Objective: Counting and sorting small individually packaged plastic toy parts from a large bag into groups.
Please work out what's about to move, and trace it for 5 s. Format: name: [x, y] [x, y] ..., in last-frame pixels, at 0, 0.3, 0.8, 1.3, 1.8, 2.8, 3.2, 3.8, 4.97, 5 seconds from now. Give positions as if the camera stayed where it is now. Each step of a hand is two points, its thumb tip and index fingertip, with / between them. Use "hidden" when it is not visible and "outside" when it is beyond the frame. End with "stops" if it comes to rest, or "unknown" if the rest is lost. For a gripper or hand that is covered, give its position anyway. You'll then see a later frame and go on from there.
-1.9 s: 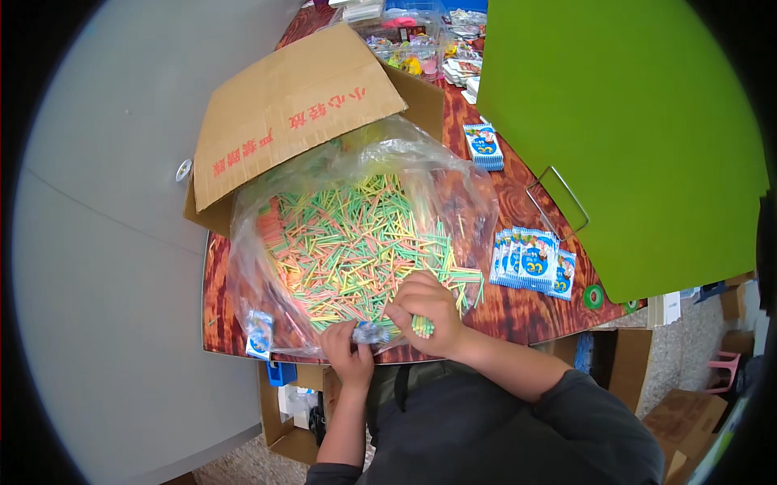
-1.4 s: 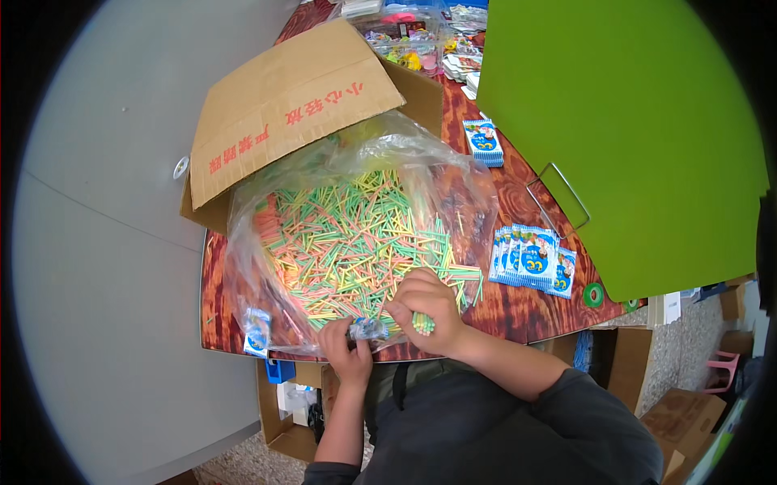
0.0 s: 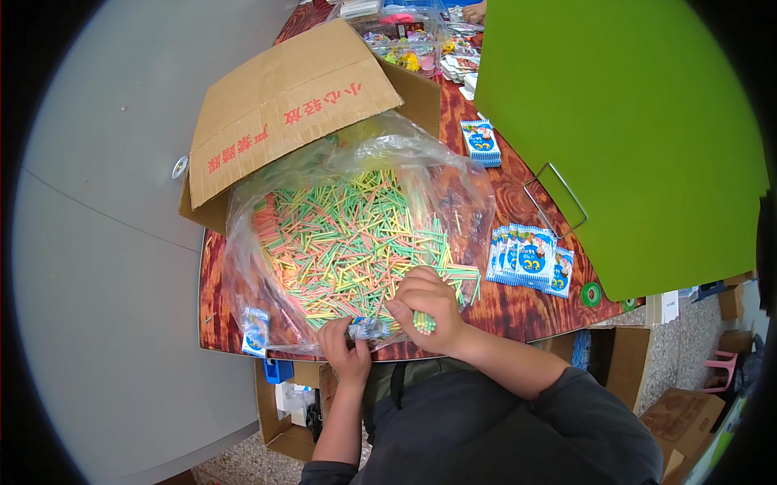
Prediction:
small blue and white packet: [368, 329] [368, 329] [369, 329] [371, 328] [378, 327] [393, 324] [405, 328] [414, 330] [365, 322] [366, 322]
bunch of colorful plastic sticks: [424, 321] [425, 321] [419, 300] [416, 281] [419, 277] [416, 314] [421, 312] [426, 302] [369, 322] [370, 322]
right hand: [391, 303]/[404, 312] [391, 303]/[404, 312] [387, 296]/[392, 293] [387, 286]/[386, 275] [386, 294]/[401, 274] [396, 281]/[391, 321] [404, 278]/[400, 320] [398, 299]/[384, 324] [425, 312]/[410, 307] [425, 312]/[411, 307]

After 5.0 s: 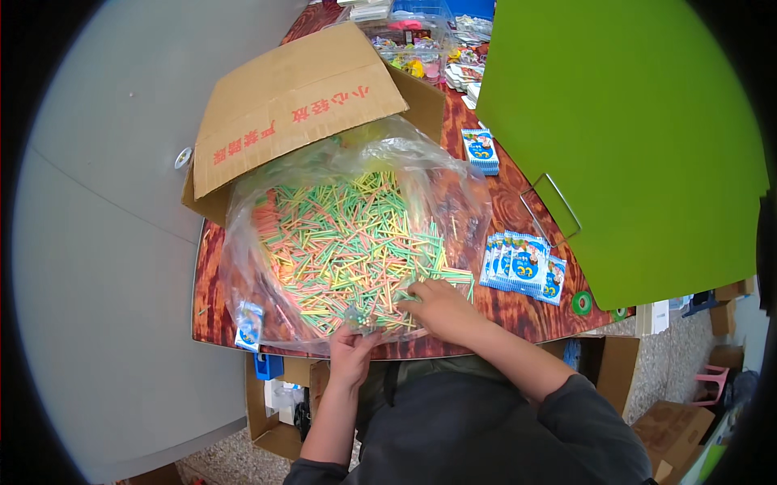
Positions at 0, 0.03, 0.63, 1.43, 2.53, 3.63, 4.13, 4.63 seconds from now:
small blue and white packet: [361, 320] [361, 321] [390, 344] [410, 328] [424, 358] [453, 347] [450, 327] [561, 281]
bunch of colorful plastic sticks: [364, 320] [365, 321] [387, 341] [413, 324] hidden hidden hidden hidden
left hand: [378, 335]/[374, 320] [377, 337]/[373, 321] [392, 345]/[393, 329] [416, 341]/[405, 322] [431, 361]/[429, 343] [454, 352]/[454, 340] [451, 341]/[454, 330] [322, 335]/[318, 320]
right hand: [419, 314]/[405, 308] [420, 314]/[406, 308] [402, 345]/[382, 329] [423, 335]/[428, 324] [422, 367]/[408, 351] [467, 344]/[452, 329] [463, 335]/[454, 325] [562, 279]/[561, 268]

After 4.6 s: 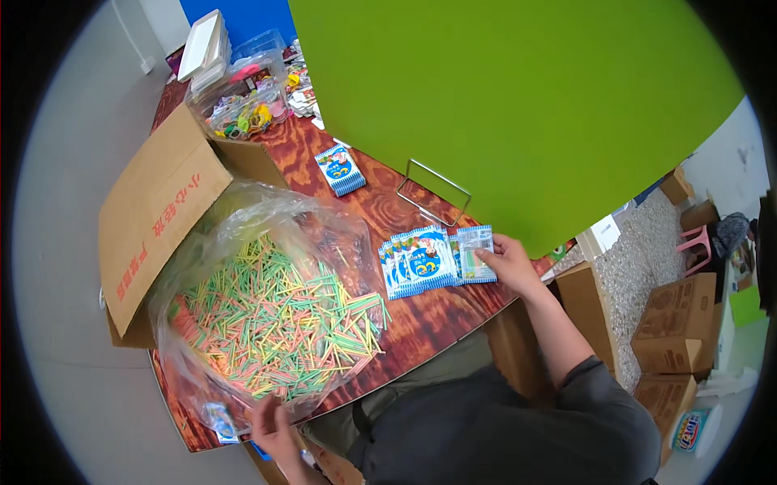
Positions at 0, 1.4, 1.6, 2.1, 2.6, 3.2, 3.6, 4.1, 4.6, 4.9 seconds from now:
small blue and white packet: [221, 422] [221, 422] [204, 449] [325, 382] [341, 390] [361, 398] [355, 397] [303, 389] [311, 386] [311, 386]
bunch of colorful plastic sticks: hidden hidden hidden hidden hidden hidden hidden hidden [298, 304] [315, 302]
left hand: [279, 408]/[268, 396] [222, 435]/[222, 432] [209, 449]/[202, 444] [332, 380]/[333, 382] [348, 389]/[338, 387] [360, 398]/[353, 394] [351, 405]/[344, 392] [309, 398]/[292, 389] stops
right hand: [475, 251]/[470, 241] [420, 299]/[411, 280] [387, 344]/[377, 333] [352, 384]/[350, 372] [366, 403]/[354, 383] [380, 429]/[370, 407] [390, 421]/[377, 399] [319, 339]/[303, 312] [303, 321]/[305, 310] [299, 285]/[293, 287]

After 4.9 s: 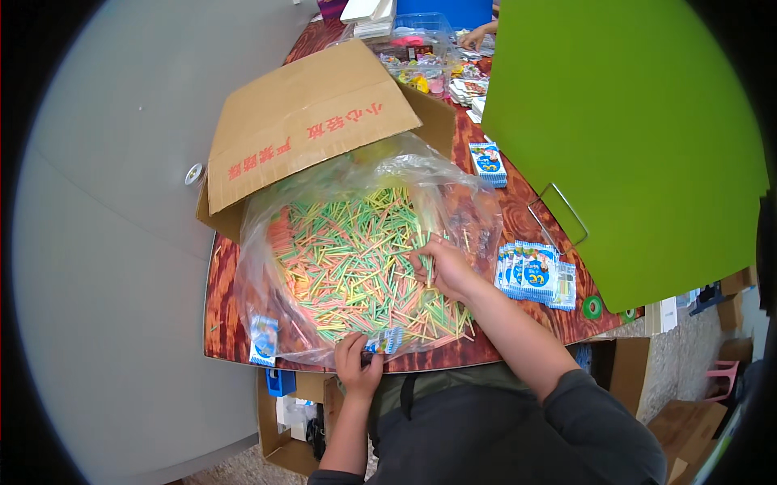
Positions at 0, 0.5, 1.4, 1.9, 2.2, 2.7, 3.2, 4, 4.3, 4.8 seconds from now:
small blue and white packet: [382, 342] [379, 331] [360, 320] [433, 375] [386, 342] [384, 353] [400, 342] [402, 339] [398, 340] [411, 342]
bunch of colorful plastic sticks: [427, 267] [418, 296] [426, 289] [425, 314] [430, 328] [431, 334] [443, 320] [449, 309] [451, 305] [449, 323]
left hand: [373, 350]/[365, 337] [395, 341]/[394, 315] [380, 328]/[370, 309] [426, 364]/[421, 354] [400, 352]/[399, 337] [404, 362]/[399, 348] [395, 347]/[387, 333] [393, 346]/[384, 332] [394, 347]/[383, 333] [414, 349]/[400, 326]
right hand: [420, 245]/[413, 245] [388, 292]/[395, 311] [401, 281]/[414, 287] [398, 309]/[410, 311] [399, 318]/[413, 323] [397, 325]/[411, 329] [409, 305]/[423, 314] unknown

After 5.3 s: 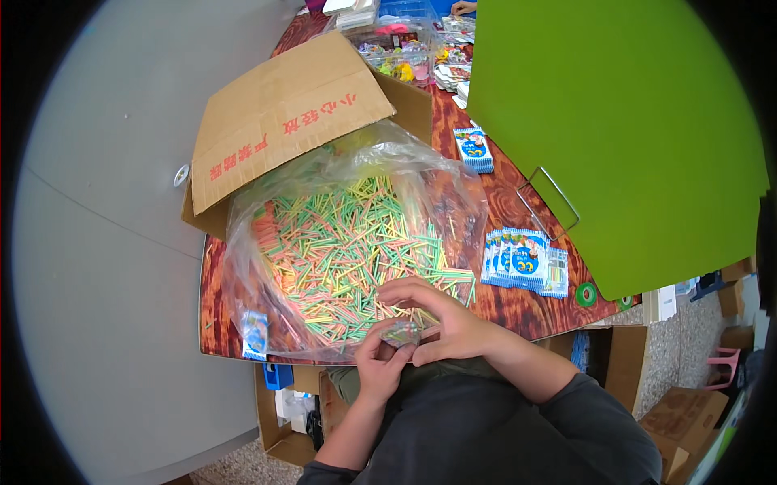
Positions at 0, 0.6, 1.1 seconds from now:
small blue and white packet: [402, 333] [422, 336] [422, 358]
left hand: [413, 345]/[400, 322] [427, 353]/[423, 344] [430, 358]/[426, 344]
right hand: [405, 365]/[384, 300] [434, 341]/[419, 310] [432, 359]/[408, 349]

